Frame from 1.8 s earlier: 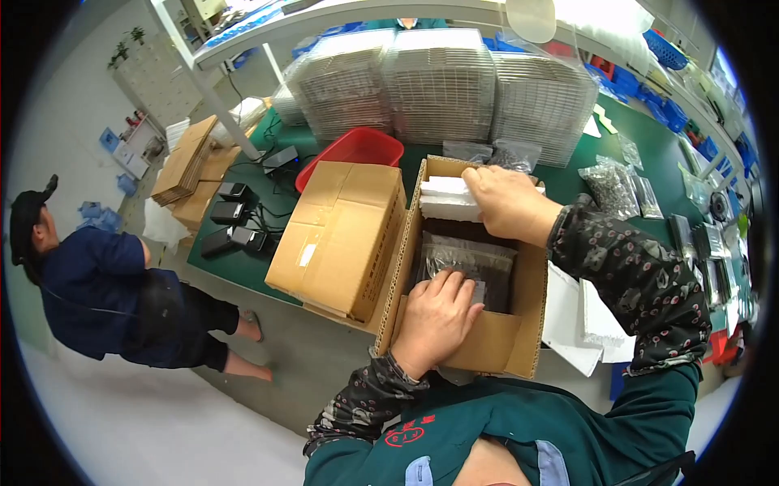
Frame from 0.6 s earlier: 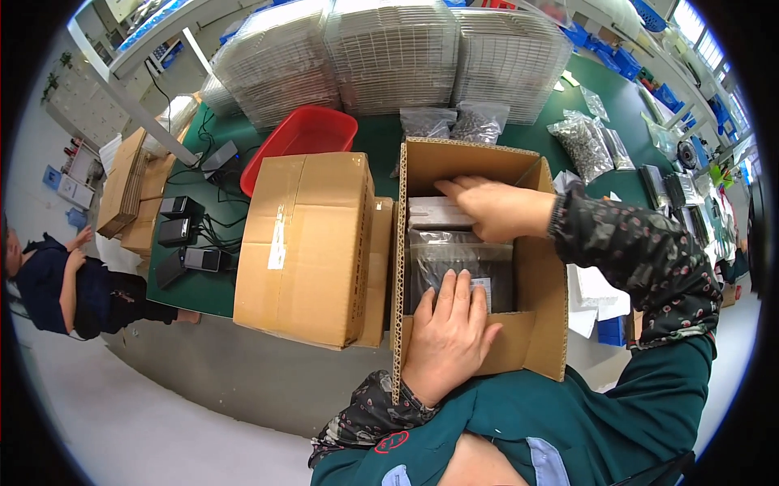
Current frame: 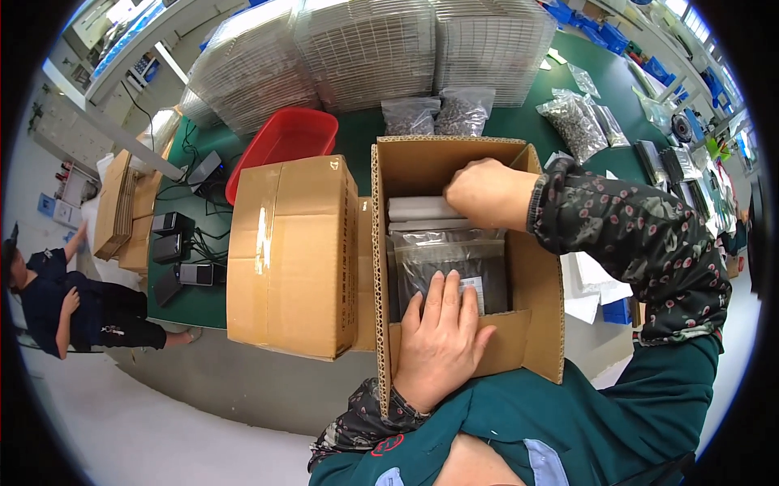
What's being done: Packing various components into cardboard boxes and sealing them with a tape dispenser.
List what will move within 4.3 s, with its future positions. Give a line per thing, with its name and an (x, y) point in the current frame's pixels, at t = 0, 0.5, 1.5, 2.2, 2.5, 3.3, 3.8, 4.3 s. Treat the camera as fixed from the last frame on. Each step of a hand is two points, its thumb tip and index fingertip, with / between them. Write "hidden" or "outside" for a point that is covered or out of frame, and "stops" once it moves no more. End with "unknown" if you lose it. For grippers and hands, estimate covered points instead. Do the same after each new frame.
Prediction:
cardboard shipping box: (469, 264) (469, 264) (454, 270) (442, 277) (454, 280) (440, 279) (440, 286) (468, 274)
white foam padding pieces: (436, 214) (415, 218) (446, 217) hidden hidden hidden hidden hidden
right hand: (474, 217)/(473, 210) (457, 223)/(451, 218) (489, 166)/(482, 153) (494, 240)/(484, 232) (517, 246)/(506, 215) (415, 299)/(384, 259) (417, 281)/(394, 249) (443, 223)/(440, 186)

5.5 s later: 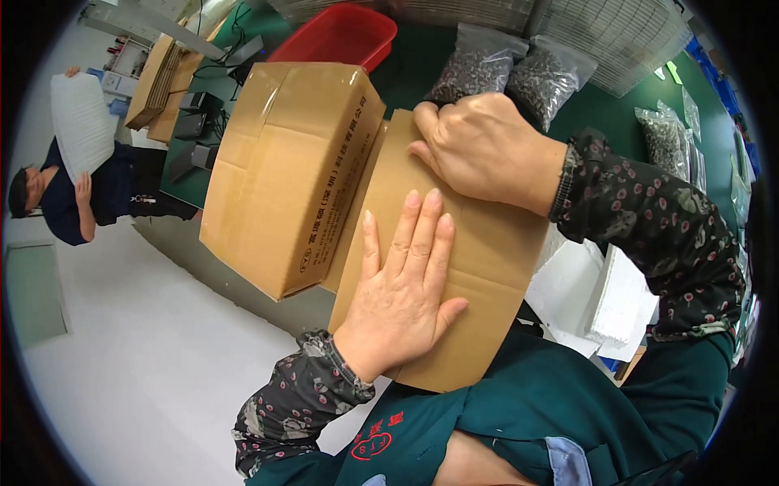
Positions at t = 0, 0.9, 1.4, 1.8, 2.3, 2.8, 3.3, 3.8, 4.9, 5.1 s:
cardboard shipping box: (444, 243) (429, 249) (446, 254) (430, 266) (440, 285) (436, 287) (432, 275) (438, 271) (426, 266) (425, 264)
blue and orange tape dispenser: (675, 299) (675, 299) (675, 299) (675, 299) (675, 299) (675, 299) (675, 299) (675, 299) (660, 252) (661, 250)
left hand: (458, 303)/(442, 214) (475, 130)/(457, 121) (504, 132)/(504, 102) (502, 207)/(546, 220) (522, 236)/(546, 225) (502, 238)/(524, 205) (502, 232)/(520, 201) (489, 218)/(510, 192) (446, 212)/(478, 178) (444, 211)/(478, 179)
right hand: (417, 146)/(444, 131) (500, 204)/(519, 160) (384, 359)/(422, 328) (370, 358)/(400, 332) (332, 327)/(351, 307) (356, 342)/(360, 343) (471, 285)/(518, 286) (490, 281)/(527, 275) (646, 260)/(662, 239) (647, 259)/(662, 237)

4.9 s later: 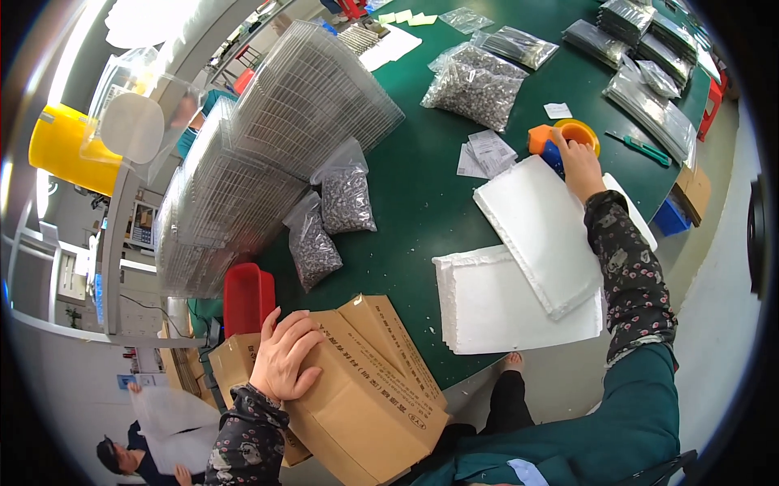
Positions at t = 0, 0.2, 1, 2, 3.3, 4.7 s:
cardboard shipping box: (363, 401) (361, 400) (369, 398) (381, 387) (337, 406) (337, 406)
blue and orange tape dispenser: (562, 145) (559, 144) (611, 232) (295, 449) (327, 465) (351, 464)
left hand: (321, 372)/(320, 339) (321, 372)/(320, 339) (327, 361)/(327, 332) (343, 337)/(346, 319) (339, 434)/(346, 442) (339, 428)/(352, 433)
right hand: (570, 162)/(556, 130) (569, 161)/(553, 130) (619, 262)/(647, 181) (342, 461)/(297, 433) (341, 460)/(323, 443) outside

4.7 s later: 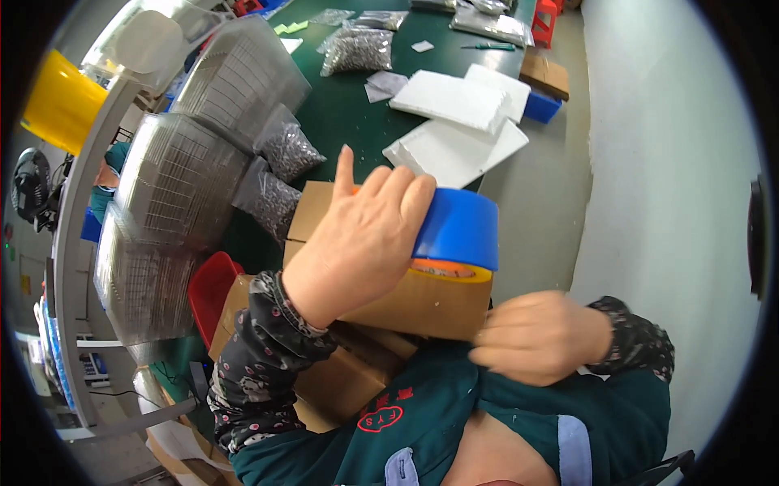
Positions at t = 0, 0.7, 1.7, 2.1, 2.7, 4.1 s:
cardboard shipping box: (392, 277) (392, 277) (392, 277) (392, 277) (392, 277) (409, 260)
blue and orange tape dispenser: (448, 233) (439, 230) (439, 231) (443, 238) (423, 242) (335, 246)
left hand: (404, 246)/(424, 190) (400, 242)/(421, 181) (357, 208)/(383, 229) (398, 203)/(422, 244) (378, 215)/(395, 239) (314, 235)/(318, 240)
right hand: (496, 364)/(490, 348) (490, 357)/(500, 343) (457, 263)/(435, 163) (474, 257)/(443, 183) (452, 286)/(396, 188) (344, 262)/(317, 218)

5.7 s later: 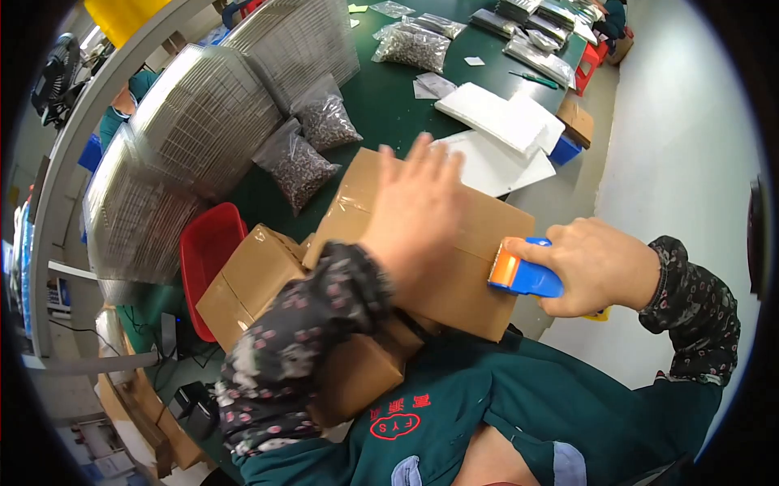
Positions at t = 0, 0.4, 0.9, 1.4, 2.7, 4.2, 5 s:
cardboard shipping box: (426, 243) (436, 251) (449, 252) (451, 256) (409, 253) (437, 237) (437, 237)
blue and orange tape dispenser: (533, 272) (543, 286) (517, 289) (554, 327) (591, 197) (488, 121) (464, 126)
left hand: (437, 189)/(431, 150) (477, 217)/(470, 191) (467, 211)/(463, 184) (465, 231)/(467, 190) (365, 169)/(330, 163) (424, 130)/(427, 140) (316, 226)/(293, 238)
right hand: (554, 294)/(526, 248) (566, 315)/(541, 265) (527, 310)/(517, 280) (549, 340)/(553, 323) (594, 211)/(595, 164) (516, 131)/(482, 103) (490, 129)/(448, 119)

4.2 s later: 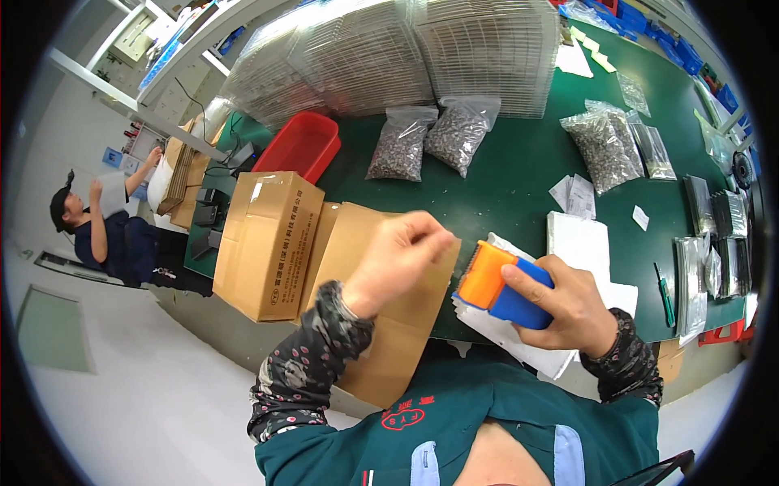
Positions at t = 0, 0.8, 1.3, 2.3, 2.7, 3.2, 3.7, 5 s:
blue and orange tape dispenser: (505, 288) (504, 264) (520, 275) (473, 433) (449, 432) (454, 417) (440, 413) (497, 384)
left hand: (441, 233)/(439, 241) (344, 206)/(331, 196) (342, 258)/(327, 225) (300, 343)/(302, 347) (295, 335)/(295, 338) (308, 328)/(308, 328) (311, 325)/(311, 330) (320, 285)/(323, 288)
right hand: (528, 322)/(508, 271) (523, 292)/(497, 244) (536, 305)/(512, 261) (487, 452)/(463, 430) (471, 453)/(441, 425) (476, 438)/(447, 408) (449, 437)/(437, 394) (517, 405)/(496, 377)

